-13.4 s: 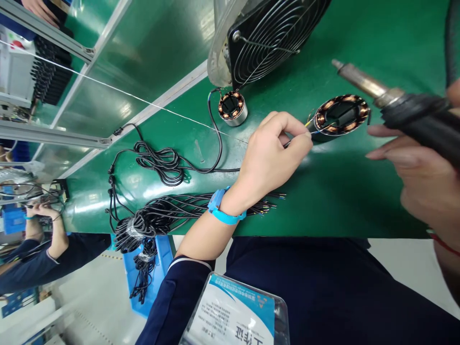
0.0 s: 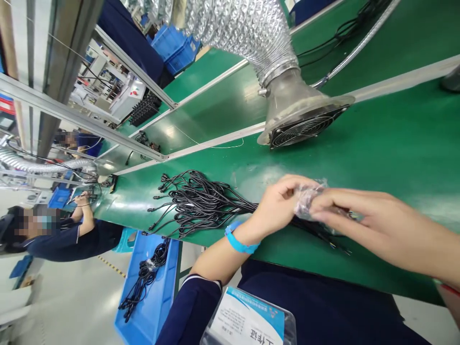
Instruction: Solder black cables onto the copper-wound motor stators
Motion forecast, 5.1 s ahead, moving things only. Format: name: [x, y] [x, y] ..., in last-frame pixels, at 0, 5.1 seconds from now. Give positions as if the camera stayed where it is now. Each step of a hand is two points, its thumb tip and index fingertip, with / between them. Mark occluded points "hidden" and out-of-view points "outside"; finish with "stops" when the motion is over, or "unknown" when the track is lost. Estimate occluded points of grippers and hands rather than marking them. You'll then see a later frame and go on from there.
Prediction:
clear plastic wrap: [309, 199] [177, 140]
left hand: [317, 194]/[314, 184] [308, 192]/[302, 201]

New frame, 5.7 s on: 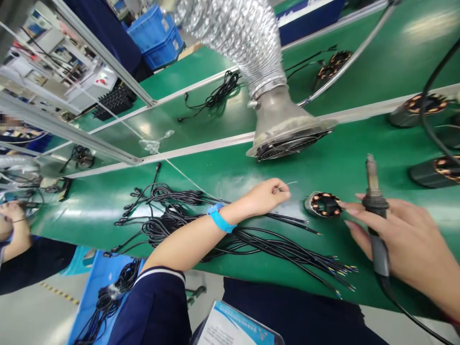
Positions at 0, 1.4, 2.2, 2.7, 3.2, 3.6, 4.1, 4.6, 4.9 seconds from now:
soldering iron: [376, 218] [329, 203] [341, 195] [342, 193] [339, 194] [335, 195] [365, 191] [370, 194] [376, 197]
copper-wound motor stator: [323, 204] [307, 204] [316, 200] [318, 199] [315, 200] [313, 201] [317, 192] stops
black power cable: [280, 217] [280, 217] [280, 217] [280, 217] [280, 217] [280, 217] [279, 218] [292, 191] [294, 198]
left hand: [291, 194]/[287, 195] [283, 201]/[284, 203] [276, 194]/[280, 200] [284, 198]/[282, 203] [297, 203]/[288, 206] [305, 210]/[300, 218] [287, 222]/[286, 219] [290, 193]/[286, 191] [293, 200]/[288, 200]
right hand: [362, 210]/[365, 192] [303, 215]/[305, 193] [306, 209]/[316, 187] [309, 211]/[319, 187] [309, 211]/[318, 186] [305, 211]/[312, 186] [334, 204]/[341, 176] unknown

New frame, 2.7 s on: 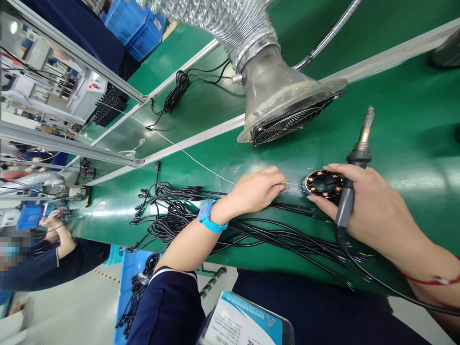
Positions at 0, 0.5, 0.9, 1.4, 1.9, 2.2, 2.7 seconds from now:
soldering iron: [354, 174] [350, 175] [345, 177] [384, 169] [389, 175] [395, 181] [380, 180]
black power cable: [284, 204] [284, 204] [284, 204] [284, 206] [292, 178] [293, 187] [288, 194]
left hand: [284, 186]/[284, 191] [299, 190]/[290, 194] [308, 198]/[304, 207] [291, 210]/[291, 207] [287, 182]/[284, 179] [291, 190]/[288, 188] [299, 180]/[299, 192]
right hand: [312, 199]/[326, 168] [312, 199]/[324, 168] [309, 199]/[317, 169] [343, 188]/[352, 153] unknown

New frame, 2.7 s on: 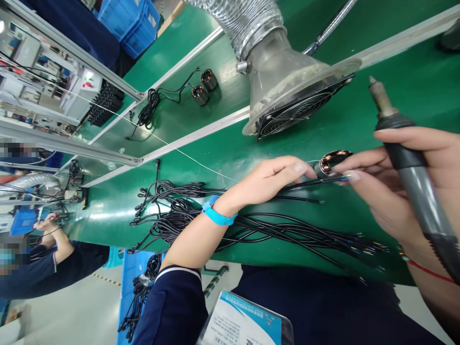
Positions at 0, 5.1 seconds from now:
soldering iron: [406, 163] [386, 163]
black power cable: [298, 185] [293, 171]
left hand: [313, 168]/[311, 182] [314, 162]/[307, 167]
right hand: [341, 177]/[369, 131] [345, 174]/[357, 134]

